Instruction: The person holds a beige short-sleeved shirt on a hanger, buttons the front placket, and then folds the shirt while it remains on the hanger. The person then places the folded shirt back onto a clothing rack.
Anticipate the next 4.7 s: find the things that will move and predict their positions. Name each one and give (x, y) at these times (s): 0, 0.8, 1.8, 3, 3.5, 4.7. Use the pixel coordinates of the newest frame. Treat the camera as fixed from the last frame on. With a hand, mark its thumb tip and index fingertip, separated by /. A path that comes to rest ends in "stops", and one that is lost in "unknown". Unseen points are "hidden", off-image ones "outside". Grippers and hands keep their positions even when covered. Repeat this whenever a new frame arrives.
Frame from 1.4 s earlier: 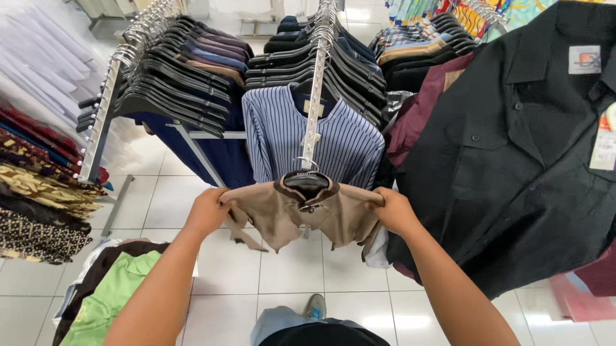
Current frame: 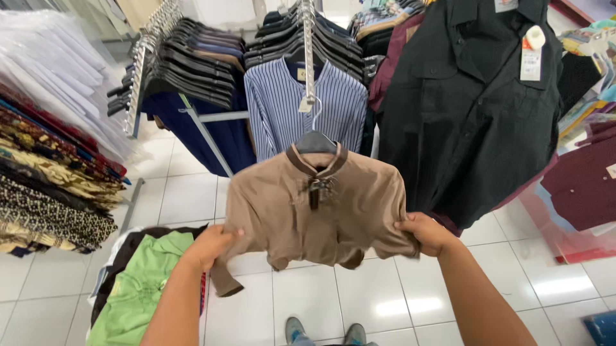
beige shirt on a black hanger: (316, 207) (322, 205) (308, 158) (305, 168) (308, 173) (304, 176)
left hand: (244, 233)/(242, 232) (262, 263)/(257, 237) (286, 160)/(284, 152) (287, 140)/(284, 144) (277, 151)/(274, 150) (280, 159)/(282, 138)
right hand: (394, 224)/(392, 224) (397, 225)/(391, 211) (342, 152)/(343, 147) (328, 145)/(337, 144) (339, 146)/(337, 143) (331, 147)/(330, 138)

